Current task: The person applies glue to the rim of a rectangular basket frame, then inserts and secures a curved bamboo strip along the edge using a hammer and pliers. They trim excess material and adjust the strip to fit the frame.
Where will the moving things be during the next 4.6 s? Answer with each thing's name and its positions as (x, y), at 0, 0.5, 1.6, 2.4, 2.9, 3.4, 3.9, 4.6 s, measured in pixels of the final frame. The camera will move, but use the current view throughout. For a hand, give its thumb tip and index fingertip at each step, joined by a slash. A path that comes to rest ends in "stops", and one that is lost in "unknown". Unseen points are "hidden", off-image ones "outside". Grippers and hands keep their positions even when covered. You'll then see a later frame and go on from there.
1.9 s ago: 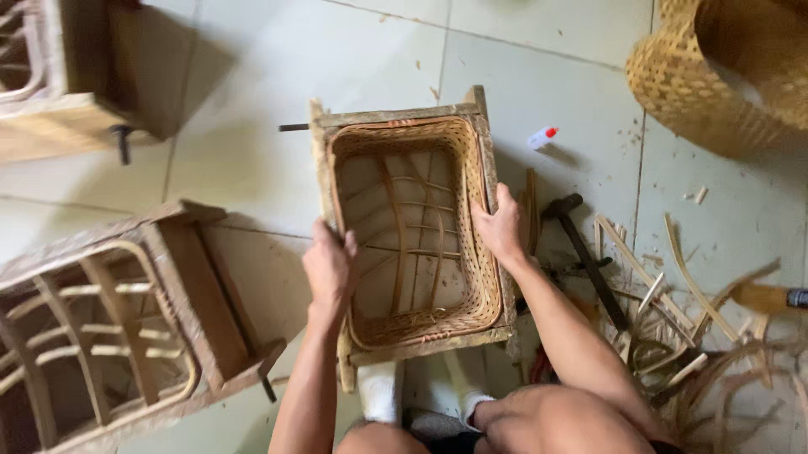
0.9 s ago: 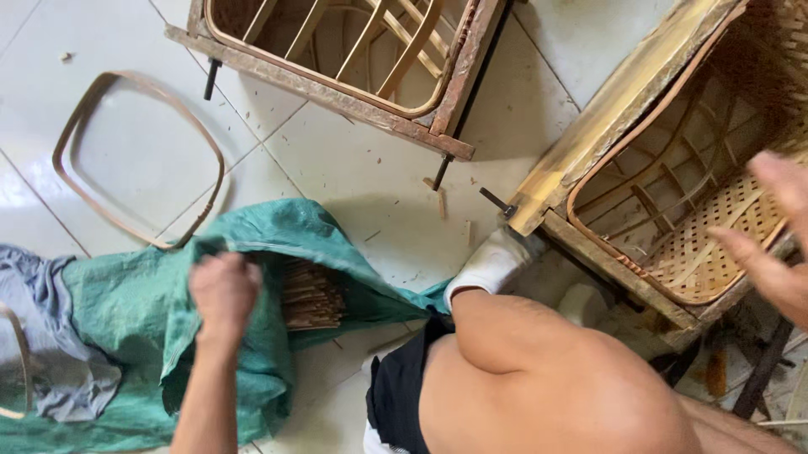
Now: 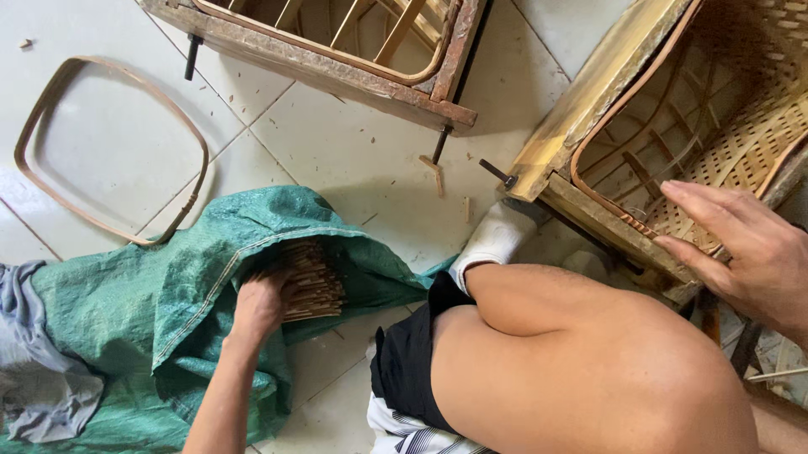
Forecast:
long bamboo rim strip: hidden hidden (733, 140) (764, 287) outside (678, 223) (654, 201) (605, 218)
left hand: (297, 284)/(295, 269) (296, 292)/(295, 288) (390, 241)/(405, 232) (397, 67)/(387, 55) (596, 96)/(607, 91) (672, 31)/outside (650, 52)/outside (624, 51)/outside
right hand: (661, 245)/(667, 185) (661, 262)/(661, 207) (627, 298)/(581, 266) outside outside outside outside (729, 128)/(792, 93)

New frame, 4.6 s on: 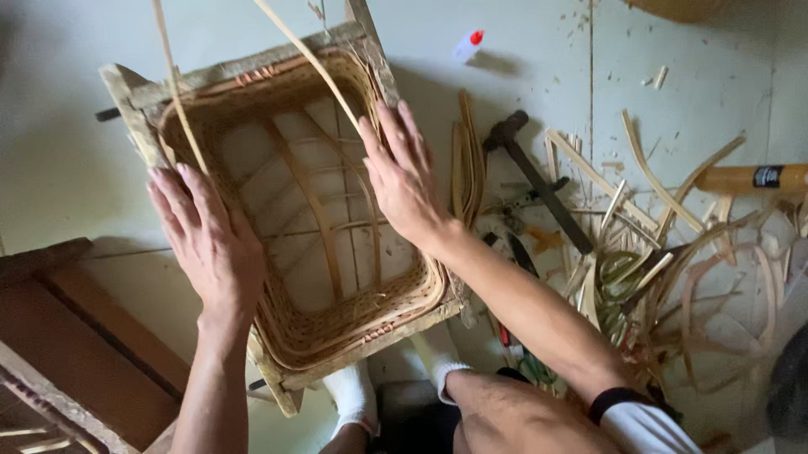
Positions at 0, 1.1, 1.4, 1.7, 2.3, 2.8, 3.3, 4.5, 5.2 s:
left hand: (230, 205)/(181, 164) (262, 115)/(261, 119) (272, 105)/(279, 96) (274, 95)/(284, 90) (293, 75)/(288, 83) (306, 61)/(295, 52) (334, 72)/outside (332, 85)/(290, 66) (308, 73)/(281, 68)
right hand: (367, 156)/(361, 114) (375, 198)/(416, 141) (379, 188)/(414, 140) (362, 157)/(394, 105) (375, 154)/(385, 124) (374, 161)/(379, 141) (368, 156)/(382, 129) (336, 79)/(368, 37) (541, 142)/(535, 135)

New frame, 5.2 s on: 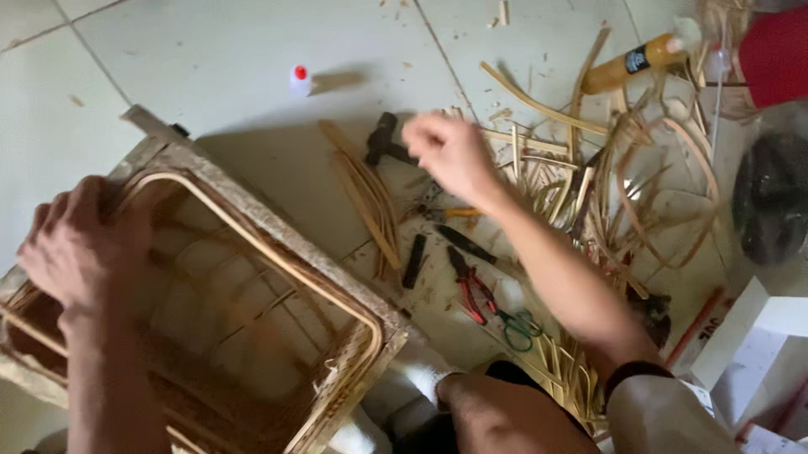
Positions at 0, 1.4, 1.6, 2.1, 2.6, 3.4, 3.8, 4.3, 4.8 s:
woven basket in wooden mold frame: (208, 315) (220, 305) (220, 307) (217, 306) (236, 306) (209, 305) stops
short curved bamboo strip: hidden (293, 249) (288, 253) (289, 251) (286, 253) (262, 254) stops
left hand: (144, 185)/(114, 193) (171, 165)/(117, 179) (165, 163)/(113, 174) (162, 166)/(119, 183) (170, 171)/(119, 171) (290, 405)/(289, 390) (306, 399)/(292, 437) (365, 374)/(366, 363) (361, 371)/(361, 365)
right hand: (407, 134)/(399, 130) (210, 161)/(190, 132) (207, 176)/(186, 155) (205, 179)/(181, 156) (211, 198)/(191, 171) (379, 336)/(384, 327) (384, 333)/(399, 318) (387, 322)/(387, 326) (384, 335)/(390, 323)

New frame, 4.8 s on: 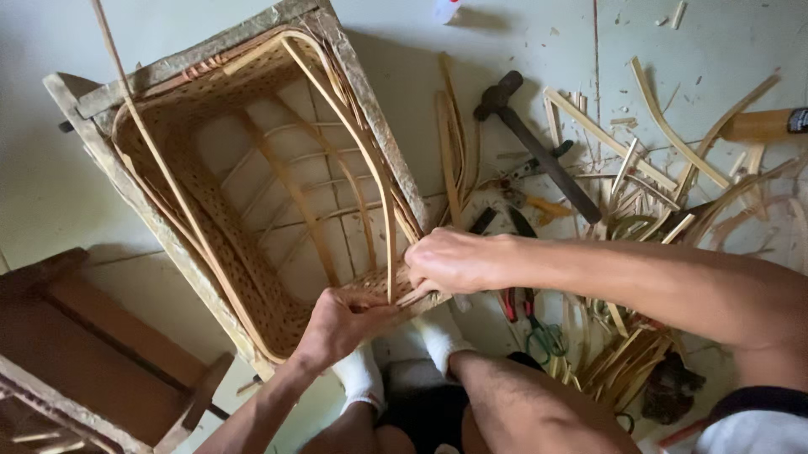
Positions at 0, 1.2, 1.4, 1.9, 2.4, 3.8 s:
woven basket in wooden mold frame: (270, 199) (310, 183) (309, 183) (311, 179) (326, 203) (325, 205)
left hand: (387, 316)/(387, 311) (222, 212)/(175, 177) (219, 223)/(176, 180) (218, 230)/(172, 177) (227, 235)/(184, 185) (182, 159)/(139, 148)
right hand: (423, 292)/(432, 284) (330, 367)/(313, 330) (321, 365)/(312, 333) (305, 357)/(320, 348) (109, 2)/outside (272, 46)/(285, 45)

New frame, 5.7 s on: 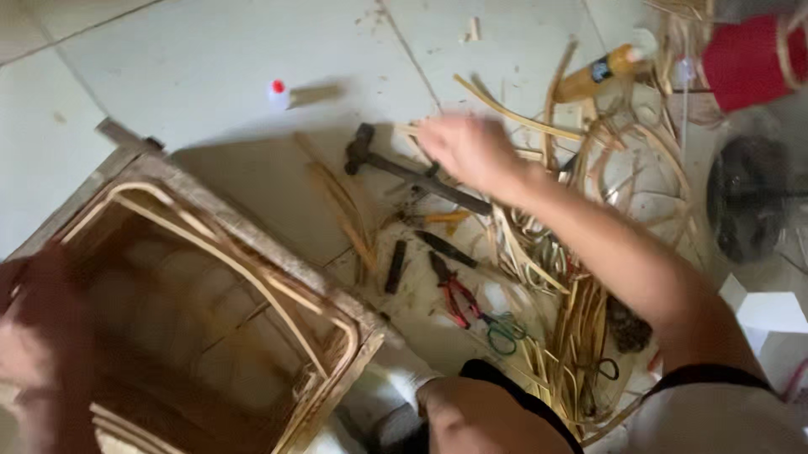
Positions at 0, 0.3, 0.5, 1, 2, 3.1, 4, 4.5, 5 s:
woven basket in wooden mold frame: (170, 322) (174, 319) (176, 331) (189, 326) (182, 325) (175, 327) (182, 322) (187, 321) (178, 322)
long bamboo rim strip: (316, 397) (320, 397) (308, 408) (310, 397) (298, 410) (299, 408) (303, 403) (307, 395) (309, 396)
dark-handled hammer: (414, 177) (414, 177) (416, 146) stops
yellow-handled cutting pliers: (432, 217) (432, 217) (432, 217) (432, 217) (248, 289) (196, 259) (188, 248) (195, 257) (421, 146)
left hand: (78, 266)/(70, 244) (64, 266)/(68, 254) (52, 254)/(64, 248) (35, 241)/(72, 227) (74, 243)/(74, 222) (75, 249)/(84, 228) (80, 247)/(78, 213) (78, 243)/(83, 204) (77, 219)/(78, 201)
right hand: (419, 142)/(429, 151) (427, 195)/(417, 164) (442, 171)/(431, 136) (450, 218)/(422, 175) (221, 331)/(210, 294) (193, 293)/(199, 277) (182, 279)/(195, 268) (182, 294)/(183, 294) (416, 168)/(433, 125)

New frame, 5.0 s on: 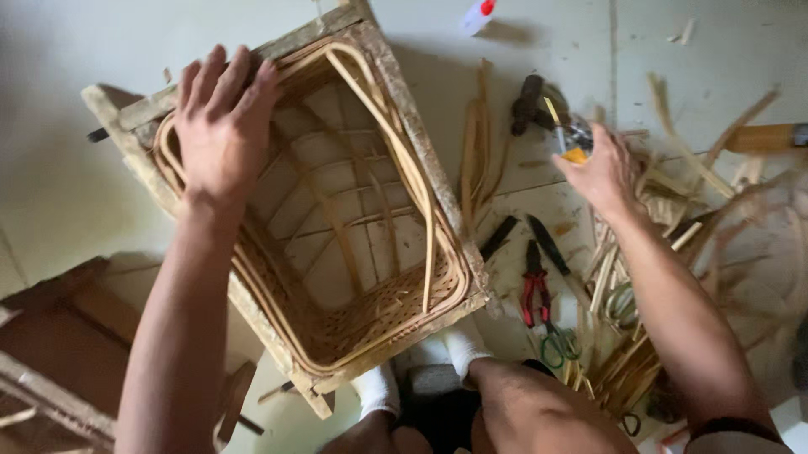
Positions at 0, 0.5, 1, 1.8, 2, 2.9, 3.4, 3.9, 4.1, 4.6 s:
short curved bamboo strip: (414, 170) (414, 170) (414, 190) (448, 149) (448, 149) (448, 149) (448, 149) (448, 149) hidden hidden
yellow-handled cutting pliers: (571, 139) (559, 150) (547, 162) stops
left hand: (264, 73)/(273, 55) (269, 76)/(274, 64) (266, 84)/(268, 66) (252, 100)/(266, 73) (249, 110)/(265, 85) (261, 132)/(275, 117) (284, 127)/(277, 108) (272, 106)/(276, 110) (267, 106)/(276, 112) (279, 117)/(284, 104)
right hand: (553, 159)/(593, 122) (467, 117)/(475, 86) (338, 113)/(325, 68) (273, 67)/(296, 93) (272, 66)/(313, 80) (288, 105)/(288, 111) (286, 97)/(288, 103) (299, 132)/(308, 123) (384, 191)/(412, 116) (394, 193)/(388, 166)

